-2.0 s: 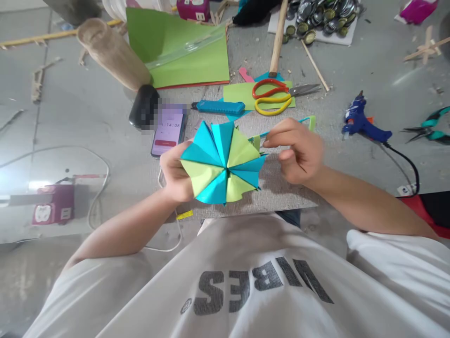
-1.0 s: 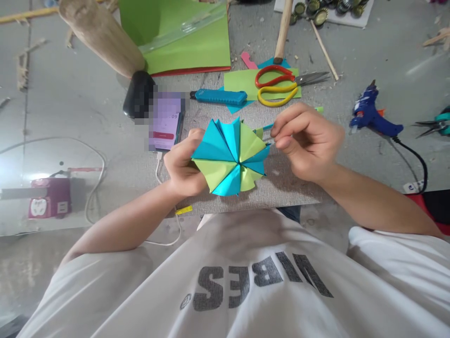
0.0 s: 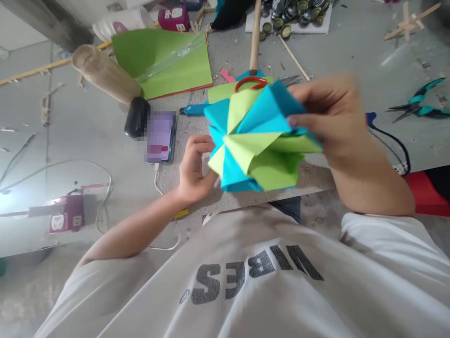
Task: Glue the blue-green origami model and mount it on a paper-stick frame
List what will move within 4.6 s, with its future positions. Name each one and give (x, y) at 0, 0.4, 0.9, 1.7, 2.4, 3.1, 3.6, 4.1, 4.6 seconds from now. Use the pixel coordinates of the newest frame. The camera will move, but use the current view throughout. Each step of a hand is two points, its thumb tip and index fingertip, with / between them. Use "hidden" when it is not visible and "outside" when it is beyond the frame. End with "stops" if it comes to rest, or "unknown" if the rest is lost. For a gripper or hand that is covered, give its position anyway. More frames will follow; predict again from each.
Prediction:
blue-green origami model: (260, 137) (327, 105) (275, 129) (265, 133) (264, 137) (266, 140) (265, 139) (265, 134) (269, 135)
blue-green paper-stick frame: (259, 126) (257, 130) (238, 146) (233, 156) (239, 157) (245, 155) (239, 157) (242, 158) (244, 154)
right hand: (280, 132)/(278, 127) (361, 86)/(354, 87) (291, 115)/(291, 117) (272, 116)/(272, 115) (278, 121)/(283, 120) (274, 133)/(287, 124) (278, 122)/(282, 125) (274, 116)/(272, 117) (302, 125)/(287, 113)

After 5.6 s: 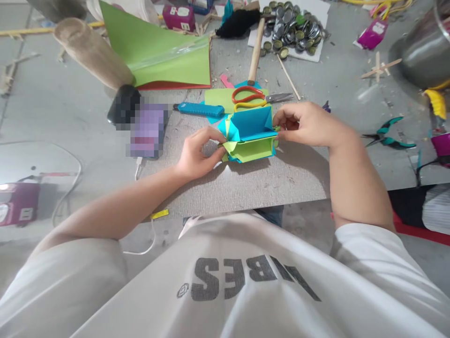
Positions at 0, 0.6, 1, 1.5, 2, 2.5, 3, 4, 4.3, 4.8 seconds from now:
blue-green origami model: (250, 134) (250, 137) (251, 134) (252, 141) (250, 140) (237, 140) (216, 117) (201, 96) (198, 101) (198, 107)
blue-green paper-stick frame: (229, 153) (228, 154) (225, 151) (222, 150) (243, 119) stops
thin wooden skewer: (289, 77) (289, 77) (286, 73) (252, 39) (269, 100) (316, 40) (331, 91) (269, 98) (270, 95) (262, 97)
left hand: (225, 146)/(224, 146) (224, 146)/(224, 147) (222, 144)/(223, 143) (220, 143)/(221, 140) (239, 176)/(236, 146) (220, 140)/(221, 128) (201, 122)/(186, 113) (186, 116)/(169, 105) (183, 112)/(177, 112) (184, 115)/(180, 115)
right hand: (270, 140)/(277, 130) (309, 85)/(311, 90) (296, 101)/(299, 96) (299, 64)/(302, 81) (309, 70)/(313, 84) (370, 39)/(372, 63) (418, 34)/(390, 73) (321, 75)/(302, 106) (319, 73)/(307, 102) (310, 72)/(297, 100)

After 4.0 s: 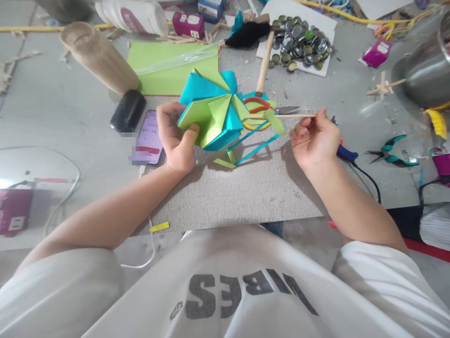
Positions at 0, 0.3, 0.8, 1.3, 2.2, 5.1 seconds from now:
blue-green origami model: (211, 110) (209, 116) (209, 121) (207, 123) (208, 122) (214, 136)
thin wooden skewer: (281, 115) (282, 113) (273, 115) (274, 117) (279, 113) (345, 122)
left hand: (196, 130)/(178, 116) (193, 127)/(186, 124) (194, 129)/(190, 128) (191, 137)/(185, 128) (196, 123)/(187, 124) (184, 119)/(178, 117)
right hand: (332, 95)/(310, 122) (330, 92)/(315, 118) (321, 91)/(307, 117) (318, 97)/(307, 117) (334, 81)/(321, 107) (327, 135)/(320, 132)

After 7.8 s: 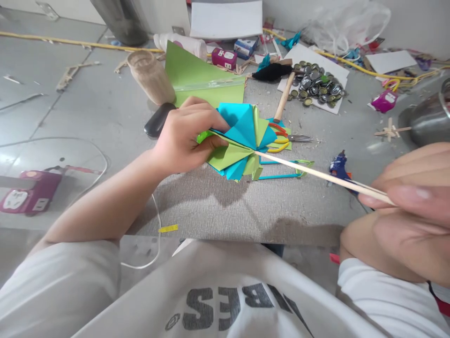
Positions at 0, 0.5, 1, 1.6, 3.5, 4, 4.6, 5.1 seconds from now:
blue-green origami model: (239, 142) (229, 131) (233, 133) (236, 122) (288, 139) (286, 144) (333, 161) (349, 174)
blue-green paper-stick frame: (281, 170) (281, 170) (281, 170) (281, 170) (238, 154) (255, 164) (272, 174) (272, 174)
thin wooden skewer: hidden hidden (345, 152) (298, 125) (250, 145) (230, 144) (288, 174) (292, 185)
left hand: (226, 145)/(229, 138) (211, 126)/(214, 115) (217, 131)/(217, 123) (187, 79)/(180, 76) (248, 151)/(244, 144) (241, 157)/(241, 150) (248, 177)/(248, 169) (252, 183)/(250, 186)

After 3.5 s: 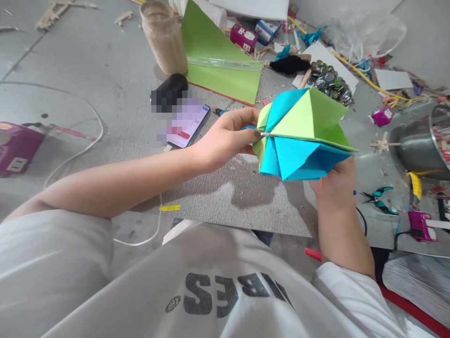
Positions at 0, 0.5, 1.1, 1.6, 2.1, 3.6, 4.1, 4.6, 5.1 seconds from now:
blue-green origami model: (304, 134) (306, 137) (340, 161) (356, 174) (308, 169) (289, 144) (274, 141) (273, 141) (273, 136)
blue-green paper-stick frame: (255, 141) (267, 154) (280, 166) (280, 166) (270, 176) (280, 163) (267, 158) (267, 152) (263, 154)
thin wooden skewer: (264, 134) (248, 129) (295, 169) (301, 179) (339, 164) hidden (307, 145) (300, 147) (298, 144)
left hand: (271, 137)/(268, 130) (261, 143)/(262, 136) (256, 167)/(257, 159) (259, 173)/(256, 176) (263, 177)/(260, 180) (276, 150)/(244, 149) (253, 142)/(240, 146) (249, 133)/(239, 142) (251, 129)/(233, 135)
right hand: (319, 146)/(313, 147) (328, 153)/(320, 158) (364, 150)/(357, 162) (400, 149)/(383, 179) (334, 156)/(332, 176) unknown

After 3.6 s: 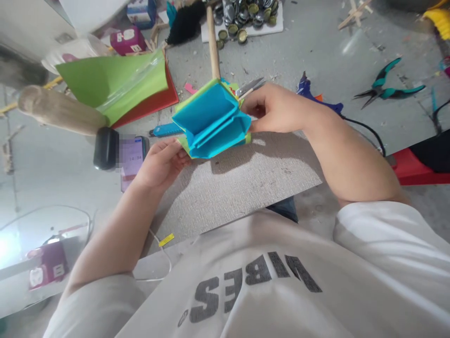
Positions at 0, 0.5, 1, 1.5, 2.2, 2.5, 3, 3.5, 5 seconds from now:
blue-green origami model: (212, 119) (205, 124) (209, 123) (206, 118) (211, 115) (210, 120) (208, 120) (206, 122) (195, 120)
blue-green paper-stick frame: (214, 146) (210, 145) (212, 137) (211, 141) (215, 136) (213, 139) (209, 129) (208, 130) (192, 116)
left hand: (194, 139)/(179, 156) (188, 141)/(181, 153) (183, 133)/(180, 148) (176, 130)/(170, 146) (176, 132)/(173, 146) (177, 134)/(172, 145) (172, 128)/(169, 140) (174, 132)/(170, 140) (162, 138)/(159, 139)

